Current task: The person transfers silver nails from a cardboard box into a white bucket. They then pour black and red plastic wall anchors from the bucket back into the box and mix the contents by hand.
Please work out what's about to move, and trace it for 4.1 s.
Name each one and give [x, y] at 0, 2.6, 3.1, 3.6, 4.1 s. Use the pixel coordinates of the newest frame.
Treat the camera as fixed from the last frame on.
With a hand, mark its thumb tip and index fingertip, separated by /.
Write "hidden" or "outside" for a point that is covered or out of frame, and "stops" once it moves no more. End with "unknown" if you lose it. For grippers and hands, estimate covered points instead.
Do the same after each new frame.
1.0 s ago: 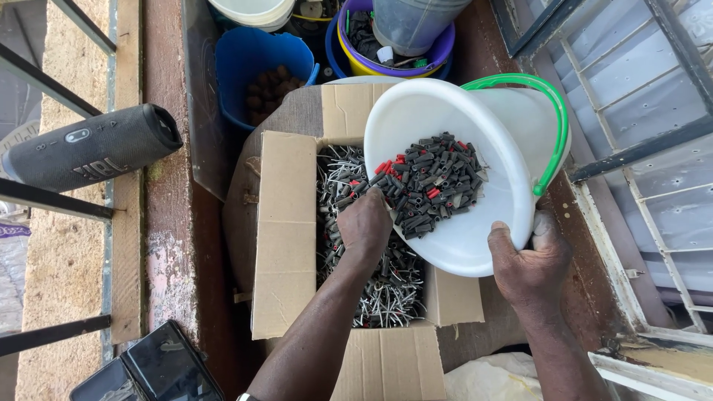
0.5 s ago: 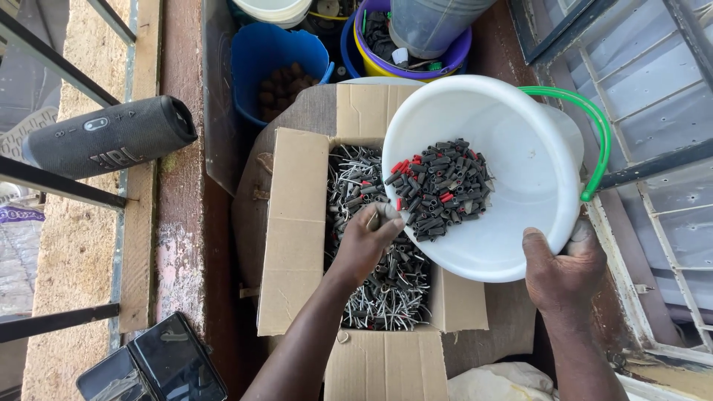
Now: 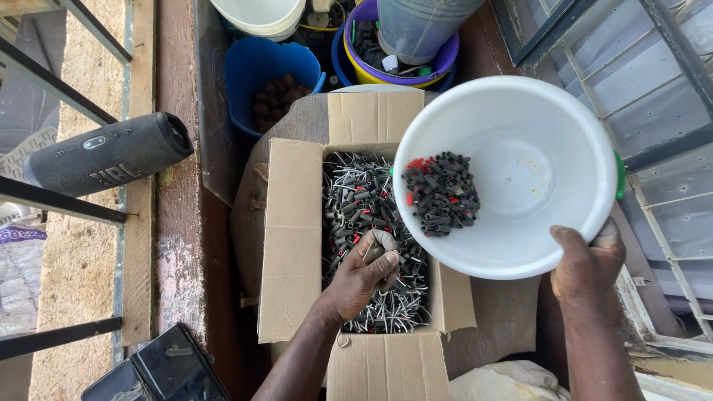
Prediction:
white bucket with green handle: [505, 177] [515, 195] [507, 212] [493, 215] [487, 211]
bunch of small metal brackets: [377, 252] [172, 243] stops
pile of black and red wall anchors: [441, 194] [476, 213] [479, 214] [492, 211] [486, 208]
left hand: [395, 253]/[389, 253] [204, 230]/[161, 206] [436, 245]/[450, 222] [441, 223]/[455, 218] [440, 238]/[444, 235]
right hand: [554, 229]/[574, 209] [575, 239]/[572, 217] [567, 268]/[579, 251] [551, 272]/[560, 256] [541, 267]/[552, 264]

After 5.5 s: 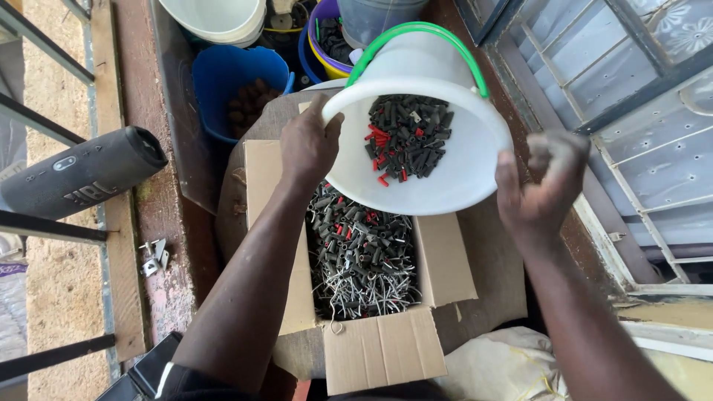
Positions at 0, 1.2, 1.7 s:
right hand: [502, 153]/[525, 151] [370, 258]/[366, 236] [391, 293]/[371, 277]

